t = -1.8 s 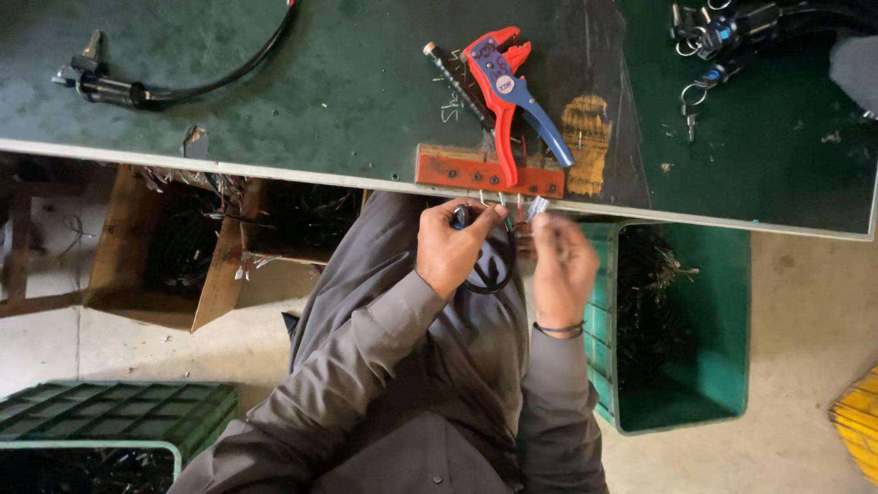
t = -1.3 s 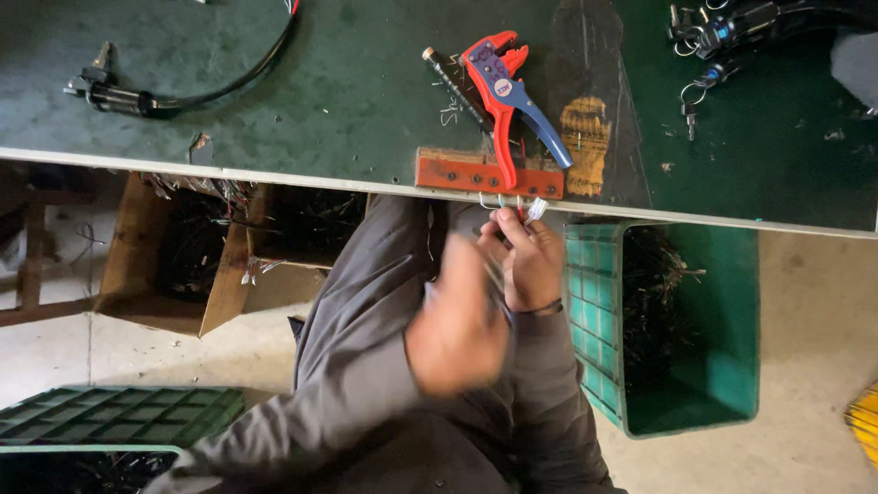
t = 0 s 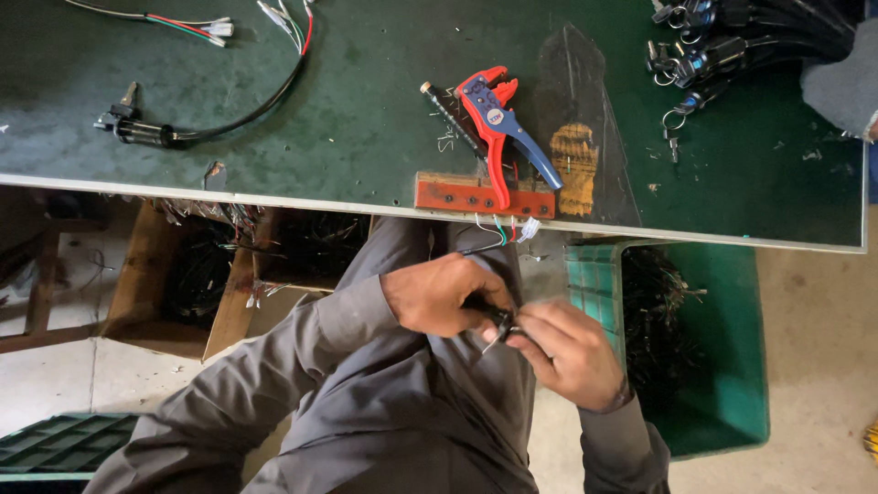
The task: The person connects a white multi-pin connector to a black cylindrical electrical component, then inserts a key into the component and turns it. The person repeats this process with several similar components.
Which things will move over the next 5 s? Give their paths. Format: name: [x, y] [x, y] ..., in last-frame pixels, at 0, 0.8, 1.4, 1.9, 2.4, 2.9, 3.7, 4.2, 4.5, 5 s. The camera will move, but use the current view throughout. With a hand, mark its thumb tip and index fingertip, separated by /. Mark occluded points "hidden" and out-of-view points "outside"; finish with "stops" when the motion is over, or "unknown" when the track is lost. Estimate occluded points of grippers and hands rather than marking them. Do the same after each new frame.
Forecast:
black ignition switch with cable and white connector: [487, 316] [490, 296] [498, 309] [620, 303] [614, 43] stops
black ignition switch with cable and white connector: [145, 133] [145, 133] [145, 133] [145, 133] [167, 133] [451, 370] [440, 290] [447, 285] [447, 284] [439, 242]
black-headed keys on ring: [505, 331] [621, 329] [531, 317] hidden hidden hidden hidden hidden hidden hidden
left hand: [494, 341]/[506, 319] [492, 318]/[515, 285] [497, 329]/[519, 294] [474, 354]/[448, 295] [208, 124]/[189, 109] [441, 411]/[486, 367] [485, 296]/[482, 285] [482, 298]/[487, 281] [491, 292]/[487, 281] [474, 238]/[474, 239]
right hand: [511, 339]/[520, 320] [628, 327]/[614, 318] [529, 316]/[536, 315] [614, 325]/[598, 311] [602, 251]/[598, 244] [669, 299]/[622, 294] [528, 310]/[530, 299] [513, 316]/[507, 302] [502, 314]/[508, 301] [499, 237]/[505, 246]

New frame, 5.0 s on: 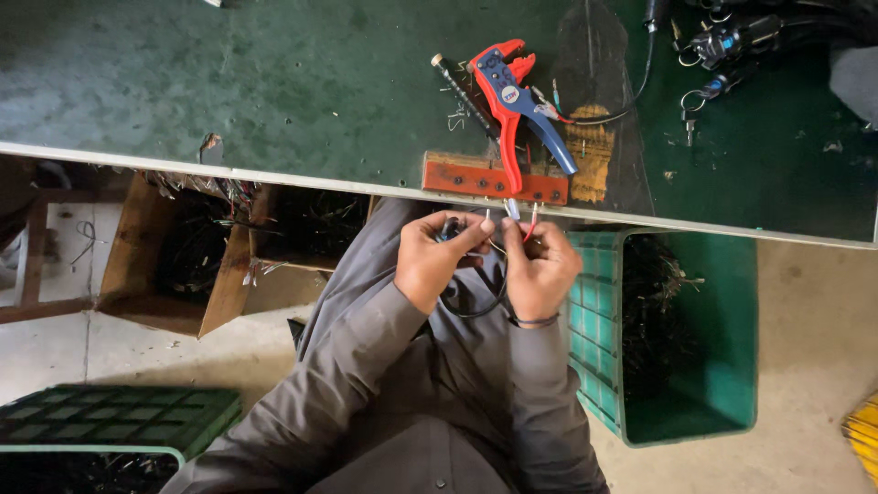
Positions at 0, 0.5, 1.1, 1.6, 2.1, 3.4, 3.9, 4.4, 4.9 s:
black ignition switch with cable and white connector: [451, 231] [450, 222] [466, 231] [466, 228] [467, 227] [467, 228] [496, 360] [503, 313] [499, 305]
black-headed keys on ring: hidden hidden hidden hidden hidden hidden [527, 369] [517, 317] [527, 304]
left hand: [486, 226]/[485, 226] [481, 216]/[481, 218] [497, 217]/[499, 229] [497, 220]/[498, 237] [496, 218]/[498, 224] [499, 212]/[494, 216] [498, 389]/[541, 366] [485, 331]/[525, 288] [487, 328]/[495, 296]
right hand: [511, 224]/[517, 234] [508, 216]/[516, 227] [522, 216]/[524, 214] [524, 226]/[530, 235] [503, 210]/[519, 205] [508, 226]/[501, 230] [515, 212]/[506, 214] [513, 334]/[512, 310] [513, 319]/[521, 302]

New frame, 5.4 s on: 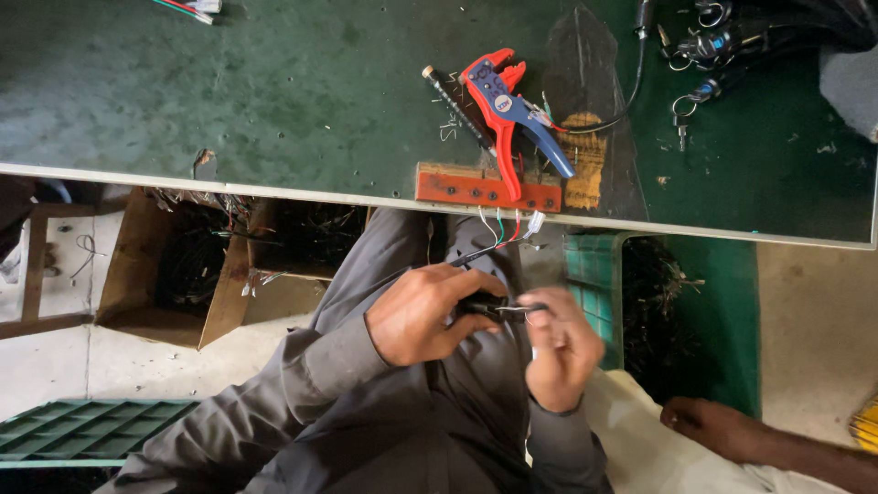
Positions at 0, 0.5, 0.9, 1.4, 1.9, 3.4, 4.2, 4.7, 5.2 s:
black ignition switch with cable and white connector: [483, 306] [477, 298] [491, 305] [502, 335] [722, 48] [590, 46] stops
black ignition switch with cable and white connector: hidden hidden hidden hidden hidden hidden [448, 364] [435, 288] [446, 285]
black-headed keys on ring: [532, 309] [546, 310] [529, 311] hidden hidden [589, 26] stops
left hand: [493, 333]/[501, 293] [483, 321]/[495, 283] [487, 326]/[503, 288] [514, 353]/[498, 304] [463, 353]/[432, 343] [43, 44]/[19, 15] [466, 388]/[476, 347] [469, 298]/[464, 262] [489, 279]/[489, 278]
right hand: [543, 313]/[537, 303] [549, 312]/[552, 303] [533, 310]/[539, 311] [498, 355]/[491, 345] [692, 153]/[692, 143] [562, 310]/[559, 299] [623, 331]/[588, 319] [544, 296]/[511, 302] [504, 310]/[493, 309]

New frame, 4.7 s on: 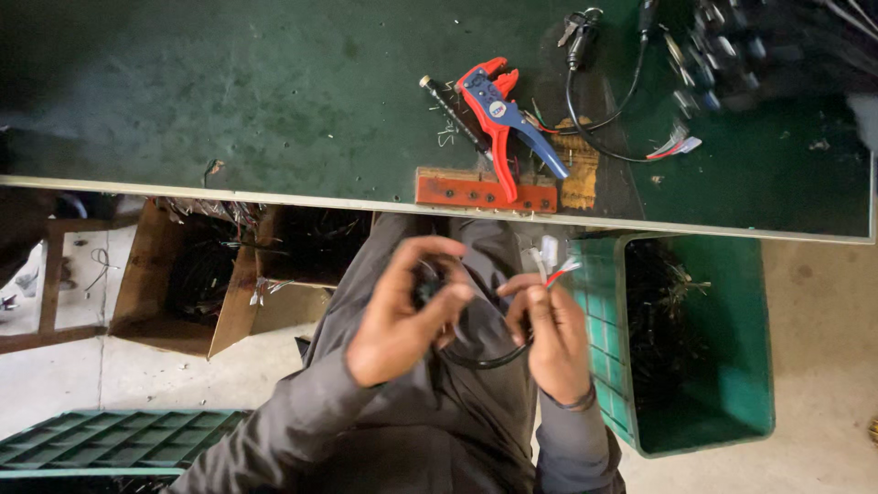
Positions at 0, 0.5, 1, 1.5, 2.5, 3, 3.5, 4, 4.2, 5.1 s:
black ignition switch with cable and white connector: [431, 284] [441, 282] [437, 280] [450, 278] [433, 245] [437, 243] [445, 242] [451, 245] stops
left hand: [462, 291]/[457, 258] [482, 273]/[482, 272] [482, 281]/[481, 257] [491, 290]/[492, 273] [475, 243]/[474, 237] [472, 236]/[476, 239] [479, 230]/[482, 234] [483, 236]/[487, 246] [480, 235]/[485, 244] [486, 228]/[486, 240]
right hand: [536, 289]/[505, 297] [499, 306]/[488, 307] [534, 289]/[525, 283] [511, 321]/[505, 300] [494, 239]/[499, 242] [488, 232]/[492, 235] [510, 244]/[517, 236] [507, 241]/[512, 245] [505, 234]/[509, 239] [518, 232]/[524, 230]

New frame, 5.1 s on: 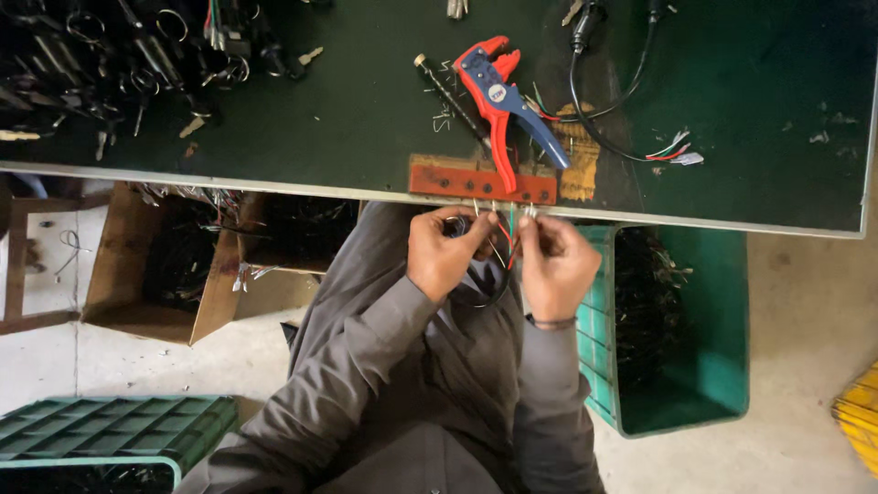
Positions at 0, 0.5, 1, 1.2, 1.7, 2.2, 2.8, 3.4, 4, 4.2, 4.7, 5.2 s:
black ignition switch with cable and white connector: [456, 226] [449, 226] [448, 224] [450, 223] [512, 361] [492, 305] [490, 306] [502, 315] [500, 308] [497, 308] [514, 326] [527, 324]
black-headed keys on ring: hidden hidden hidden hidden [537, 374] [512, 316] [512, 332] [534, 351] [564, 332] [580, 347] [544, 333] [547, 298]
left hand: [492, 215]/[490, 226] [484, 208]/[484, 222] [484, 206]/[478, 215] [484, 206]/[481, 216] [508, 382]/[533, 330] [492, 330]/[509, 293] [493, 337]/[510, 305] [502, 348]/[532, 313] [495, 334]/[533, 303] [497, 340]/[533, 307] [517, 355]/[538, 319] [551, 394]/[520, 326]
right hand: [524, 218]/[530, 217] [531, 217]/[532, 217] [523, 216]/[519, 216] [494, 222]/[487, 217] [497, 207]/[490, 209] [519, 324]/[513, 312] [517, 337]/[522, 322] [543, 362]/[551, 359] [572, 337]/[582, 326] [579, 346]/[589, 335] [548, 328]/[537, 333] [533, 374]/[532, 358]

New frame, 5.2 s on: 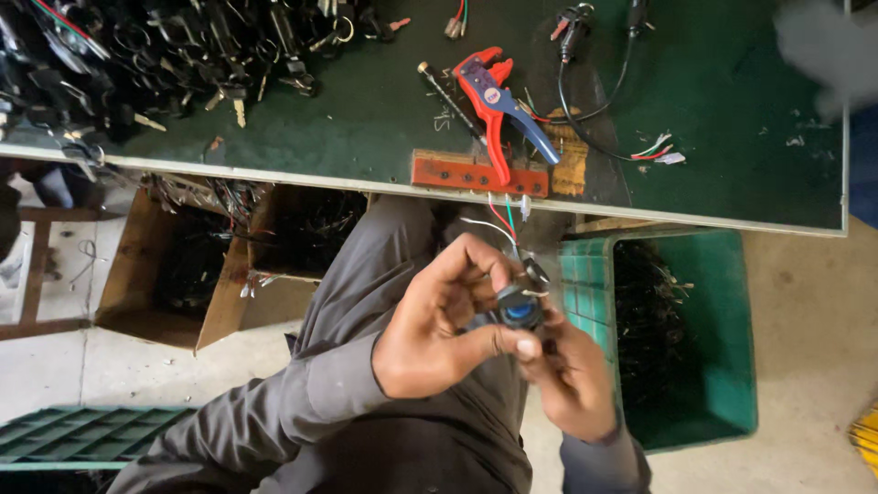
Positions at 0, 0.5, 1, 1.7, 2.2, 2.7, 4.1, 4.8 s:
black ignition switch with cable and white connector: [519, 310] [683, 95] [652, 36] stops
black ignition switch with cable and white connector: hidden [296, 1] [441, 251] [434, 309] [441, 306] [443, 285] [431, 226] [448, 238]
left hand: [534, 343]/[505, 283] [334, 22]/[292, 20] [433, 255]/[437, 229] [475, 319]/[476, 297] [488, 310]/[493, 291] [475, 283]/[481, 266] [465, 212]/[467, 222] [481, 225]/[481, 243]
right hand: [525, 356]/[525, 344] [710, 204]/[731, 168] [535, 298]/[539, 263] [485, 342]/[463, 328] [510, 315]/[510, 303] [489, 297]/[490, 289] [509, 228]/[505, 216] [504, 234]/[512, 237]

